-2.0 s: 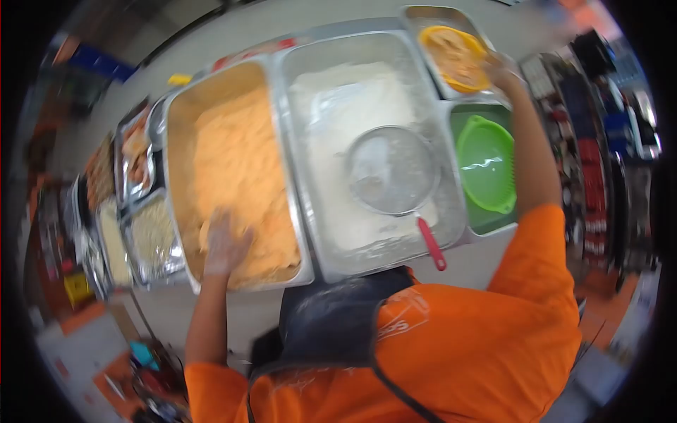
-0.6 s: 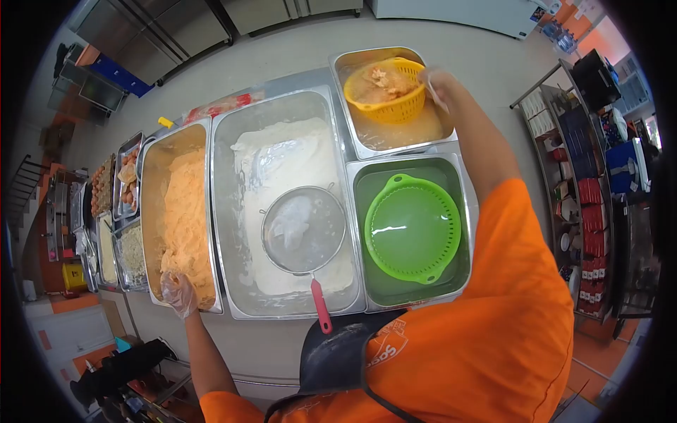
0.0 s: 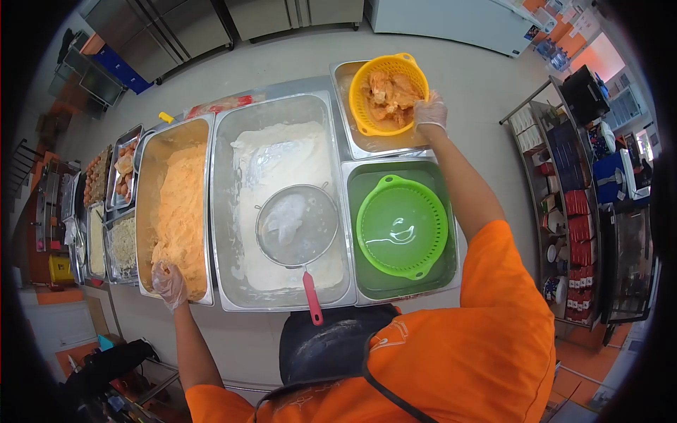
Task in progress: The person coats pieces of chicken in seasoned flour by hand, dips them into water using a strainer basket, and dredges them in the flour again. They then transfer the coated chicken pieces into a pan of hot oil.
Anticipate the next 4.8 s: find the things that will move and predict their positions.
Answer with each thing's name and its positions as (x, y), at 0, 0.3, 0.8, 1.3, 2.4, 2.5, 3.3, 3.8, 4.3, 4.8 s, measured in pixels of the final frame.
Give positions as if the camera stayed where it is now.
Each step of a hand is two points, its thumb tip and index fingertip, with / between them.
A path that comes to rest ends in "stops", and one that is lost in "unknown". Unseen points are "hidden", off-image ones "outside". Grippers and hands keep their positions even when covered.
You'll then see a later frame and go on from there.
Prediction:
yellow strainer basket: (388, 95) (379, 97) (390, 95) (397, 93) (391, 101) (390, 102) (151, 137) (206, 81) (378, 114) (350, 122)
batch of chicken pieces: (390, 96) (378, 101) (386, 100) (388, 90) (379, 106) (381, 103) (172, 153) (177, 187) stops
left hand: (167, 264)/(162, 263) (168, 265)/(162, 264) (167, 265)/(163, 262) (168, 265)/(164, 263) (159, 261)/(154, 258) (164, 265)/(156, 261) (181, 226)/(172, 218) (196, 227)/(185, 219) (158, 235)/(152, 228) (155, 242)/(153, 230)
right hand: (419, 101)/(422, 93) (396, 87)/(399, 81) (423, 96)/(426, 90) (432, 105)/(435, 97) (431, 106)/(431, 97) (431, 106)/(433, 99) (150, 159)/(149, 159) (218, 94)/(216, 77) (391, 128)/(392, 126) (175, 261)/(177, 245)

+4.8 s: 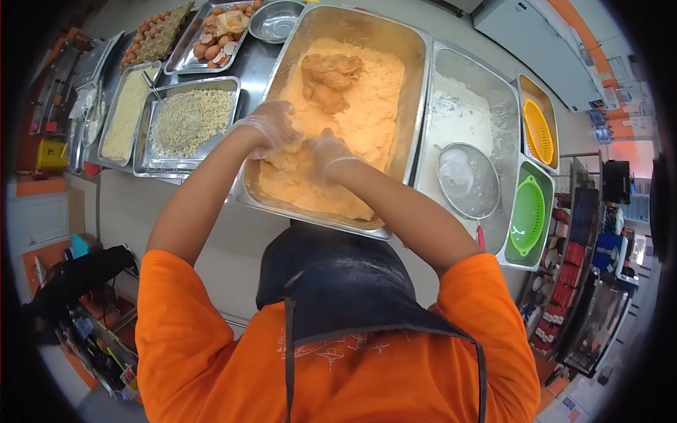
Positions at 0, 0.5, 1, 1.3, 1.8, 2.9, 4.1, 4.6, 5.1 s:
batch of chicken pieces: hidden (325, 143) (357, 165) (342, 155) (351, 131) (560, 142) (325, 149) (356, 144) (527, 126)
left hand: (299, 133)/(291, 114) (312, 127)/(312, 111) (348, 159)/(334, 144) (332, 139)/(327, 133) (326, 122)/(316, 121) (440, 75)/(429, 65) (288, 159)/(314, 104) (308, 163)/(304, 145) (324, 145)/(320, 123)
right hand: (311, 168)/(316, 148) (346, 152)/(350, 137) (365, 161)/(376, 147) (351, 154)/(369, 139) (356, 145)/(366, 131) (544, 138)/(539, 132) (315, 153)/(316, 137) (372, 139)/(374, 127) (541, 122)/(543, 116)

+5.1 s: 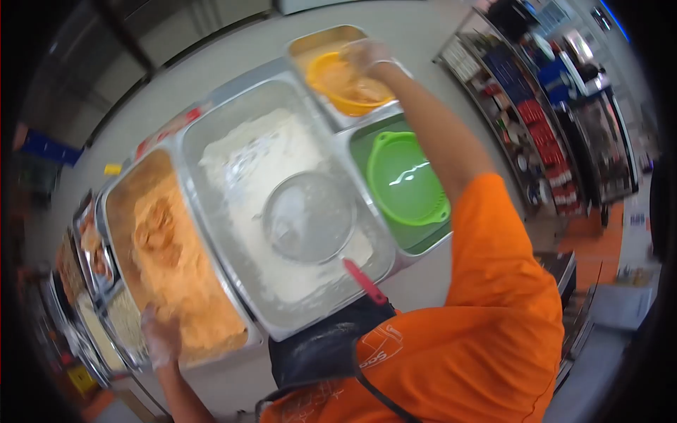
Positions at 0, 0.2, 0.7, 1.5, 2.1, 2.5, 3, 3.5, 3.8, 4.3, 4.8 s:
left hand: (171, 314)/(158, 302) (176, 246)/(164, 223) (313, 70)/(300, 57) (194, 329)/(185, 306) (190, 303)/(183, 282) (180, 302)/(180, 291) (167, 297)/(162, 276) (180, 293)/(188, 288) (160, 296)/(168, 297) (325, 65)/(319, 79) (333, 110)/(324, 107)
right hand: (347, 64)/(347, 54) (356, 71)/(360, 66) (438, 93)/(430, 84) (244, 311)/(228, 282) (228, 317)/(231, 307) (208, 311)/(207, 291) (174, 316)/(183, 309) (183, 312)/(196, 308) (179, 304)/(192, 305) (345, 62)/(350, 63) (386, 88)/(384, 86)

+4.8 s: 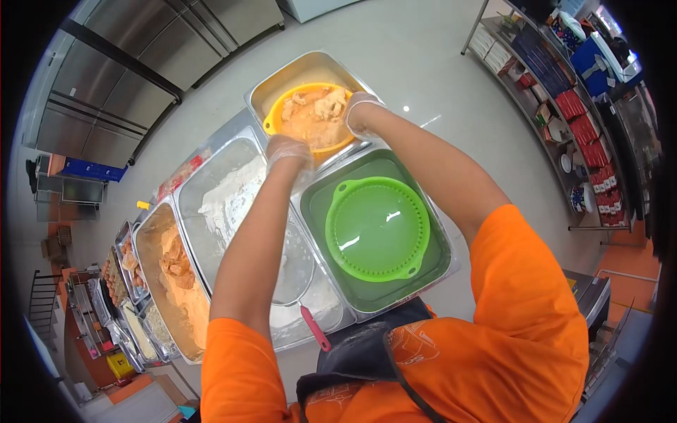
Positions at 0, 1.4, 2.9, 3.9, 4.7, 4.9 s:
yellow strainer basket: (313, 118) (304, 107) (287, 87) (311, 104) (150, 265) (150, 254)
batch of chicken pieces: (317, 113) (318, 101) (305, 79) (306, 100) (152, 282) (158, 281)
left hand: (302, 156)/(296, 151) (273, 121)/(265, 112) (246, 97)/(240, 91) (262, 136)/(254, 130) (138, 289)/(136, 281) (143, 289)/(145, 284)
right hand: (356, 123)/(357, 118) (399, 96)/(397, 100) (434, 124)/(431, 126) (435, 132)/(432, 132) (332, 304)/(339, 288) (296, 348)/(304, 333)

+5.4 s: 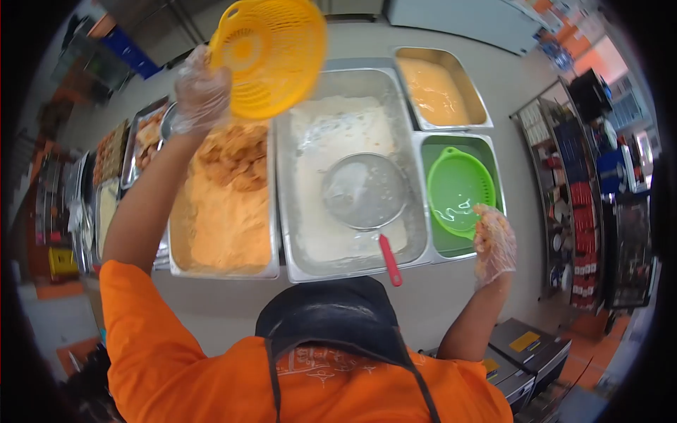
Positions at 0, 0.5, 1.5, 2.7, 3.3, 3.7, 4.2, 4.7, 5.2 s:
yellow strainer basket: (267, 56) (440, 97) stops
batch of chicken pieces: (233, 161) (233, 161) (234, 151) (248, 149) (248, 149) (248, 149) (248, 149) (248, 149) (243, 141)
single chicken piece: hidden hidden hidden (433, 91) (442, 81) (432, 91) (216, 184) hidden hidden
left hand: (229, 63)/(230, 55) (333, 96)/(320, 81) (209, 190)/(215, 198) (249, 256)/(246, 229) (251, 253)/(246, 231) (242, 250)/(239, 233) (205, 219)/(208, 222) (207, 195)/(221, 195) (222, 124)/(226, 135)
right hand: (489, 214)/(483, 210) (431, 214)/(426, 204) (235, 198)/(248, 195) (433, 85)/(440, 85) (453, 73)/(456, 74) (438, 81)/(443, 82) (221, 166)/(240, 162) (224, 175)/(222, 178) (259, 152)/(263, 171)

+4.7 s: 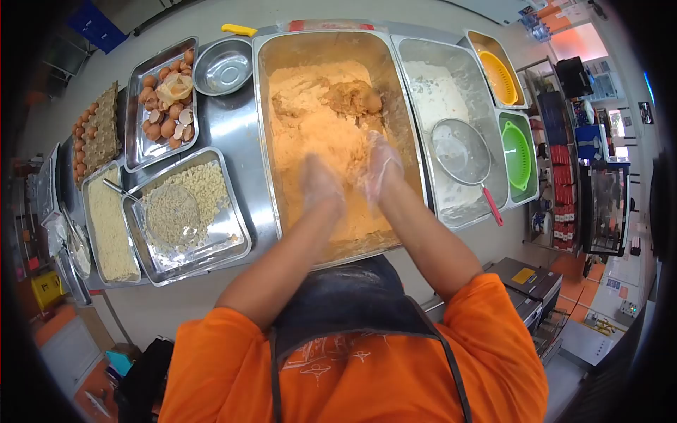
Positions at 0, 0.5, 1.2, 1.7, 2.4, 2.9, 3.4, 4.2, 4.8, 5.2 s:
batch of chicken pieces: (347, 100) (349, 94) (340, 185) (345, 200) (353, 193) (350, 194) (337, 189) (327, 169) (341, 206) (345, 200)
left hand: (312, 158)/(323, 156) (342, 71)/(325, 84) (323, 138)/(320, 143) (339, 149)/(330, 159) (360, 132)/(345, 153) (391, 118)/(371, 123) (322, 130)/(299, 141) (292, 141)/(291, 130) (323, 143)/(309, 155) (315, 198)/(301, 199)
right hand: (362, 133)/(345, 136) (371, 108)/(361, 129) (335, 147)/(339, 150) (359, 160)/(362, 160) (400, 183)/(376, 174) (397, 164)/(383, 166) (369, 163)/(352, 169) (358, 125)/(363, 114) (335, 150)/(344, 146) (373, 185)/(370, 185)

